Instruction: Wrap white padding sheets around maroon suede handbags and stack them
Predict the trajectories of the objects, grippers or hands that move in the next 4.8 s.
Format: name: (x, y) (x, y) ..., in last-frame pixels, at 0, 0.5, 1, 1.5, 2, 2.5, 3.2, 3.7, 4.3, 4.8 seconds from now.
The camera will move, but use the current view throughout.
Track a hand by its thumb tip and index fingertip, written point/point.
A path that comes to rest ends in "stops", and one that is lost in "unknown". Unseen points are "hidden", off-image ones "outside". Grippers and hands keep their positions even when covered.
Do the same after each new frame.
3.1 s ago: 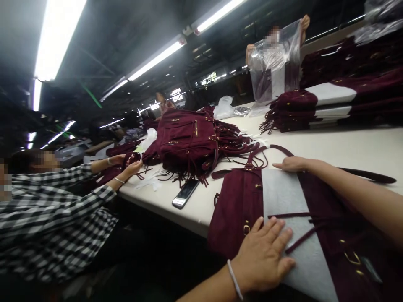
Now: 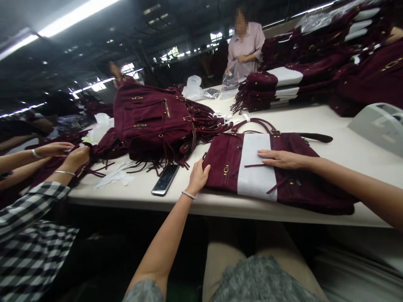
maroon suede handbag with white padding band: (264, 168) (270, 177) (270, 174) (267, 176) (261, 175) (262, 176) (262, 179) (268, 179) (265, 181) (269, 176)
left hand: (209, 166)/(205, 159) (206, 182)/(208, 183) (210, 183)/(205, 183) (209, 184)/(206, 181) (210, 170)/(208, 175) (209, 175)/(207, 173) (212, 160)/(209, 163) (209, 158)/(211, 164) (214, 164)/(221, 154) (227, 166)/(217, 155)

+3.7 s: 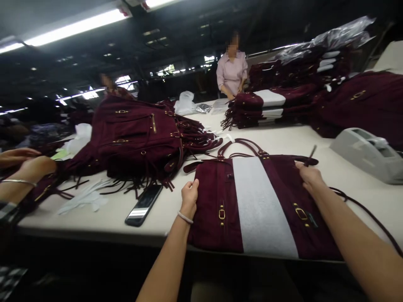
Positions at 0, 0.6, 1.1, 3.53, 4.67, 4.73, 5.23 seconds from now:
maroon suede handbag with white padding band: (259, 204) (255, 204) (260, 198) (257, 203) (275, 91) (275, 74) (265, 103)
left hand: (197, 179)/(199, 186) (201, 186)/(209, 174) (216, 189)/(206, 175) (199, 202)/(195, 206) (215, 29)/(204, 39) (220, 20)/(210, 29) (242, 89)/(240, 90)
right hand: (294, 161)/(293, 166) (277, 170)/(273, 159) (273, 169)/(281, 158) (308, 184)/(312, 185) (358, 19)/(363, 22) outside/(351, 6) (293, 88)/(296, 91)

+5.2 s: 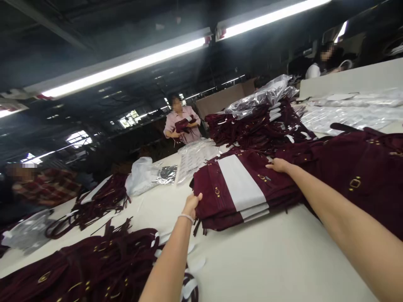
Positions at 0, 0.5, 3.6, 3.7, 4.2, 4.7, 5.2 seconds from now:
maroon suede handbag with white padding band: (241, 182) (241, 179) (246, 197) stops
maroon suede handbag: (69, 277) (69, 277) outside outside outside outside outside
left hand: (206, 191)/(203, 191) (212, 187)/(210, 176) unknown
right hand: (266, 164)/(271, 167) (265, 161)/(269, 159) unknown

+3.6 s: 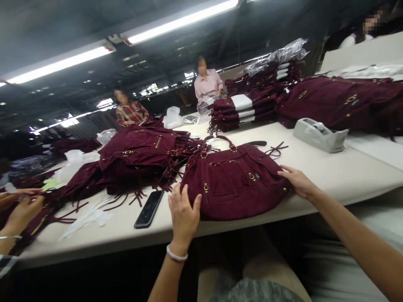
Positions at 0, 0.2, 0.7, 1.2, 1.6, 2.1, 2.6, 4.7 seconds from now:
maroon suede handbag: (232, 180) (230, 184) (224, 184) (232, 185) (235, 187) (221, 193) (221, 189) (219, 193)
left hand: (198, 197)/(186, 185) (189, 185)/(182, 187) (192, 171)/(190, 171) (194, 183)/(194, 182) (190, 188)/(193, 188) (176, 204)/(178, 202) (185, 187)/(183, 181) (260, 166)/(264, 169)
right hand: (278, 173)/(277, 166) (280, 165)/(280, 167) (253, 153)/(257, 156) (263, 161)/(264, 162) (276, 168)/(274, 171) (275, 179)/(278, 173) (280, 182)/(281, 171) (280, 173)/(271, 173)

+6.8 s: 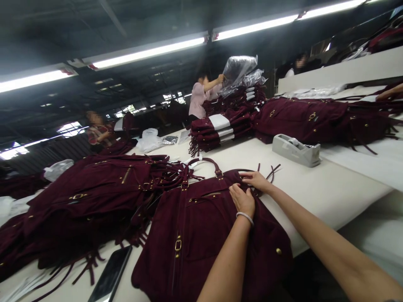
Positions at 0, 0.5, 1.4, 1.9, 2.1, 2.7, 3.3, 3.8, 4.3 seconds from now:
maroon suede handbag: (209, 239) (208, 216) (209, 222) (226, 238) (223, 236) (225, 231) stops
left hand: (247, 192)/(241, 187) (242, 191)/(236, 184) (244, 192)/(238, 183) (221, 206)/(221, 206) (171, 212)/(165, 210) (178, 214)/(174, 211) (179, 211)/(176, 210) (178, 208)/(177, 204) (182, 204)/(176, 196)
right hand: (242, 182)/(237, 176) (243, 183)/(236, 177) (239, 175)/(237, 174) (236, 209)/(233, 199) (243, 219)/(238, 211) (246, 214)/(240, 205) (241, 218)/(236, 208) (241, 219)/(234, 210) (237, 216)/(233, 207)

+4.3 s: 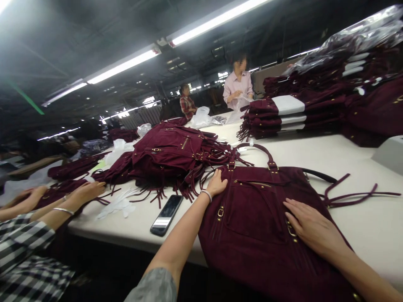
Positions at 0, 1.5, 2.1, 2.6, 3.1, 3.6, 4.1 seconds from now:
maroon suede handbag: (264, 222) (271, 197) (267, 197) (265, 202) (261, 203) (261, 204) (268, 199)
left hand: (226, 180)/(220, 171) (211, 188)/(210, 195) (201, 200)/(203, 208) (207, 203)/(205, 205) (203, 210)/(196, 211) (227, 232)/(224, 220) (217, 200)/(214, 200)

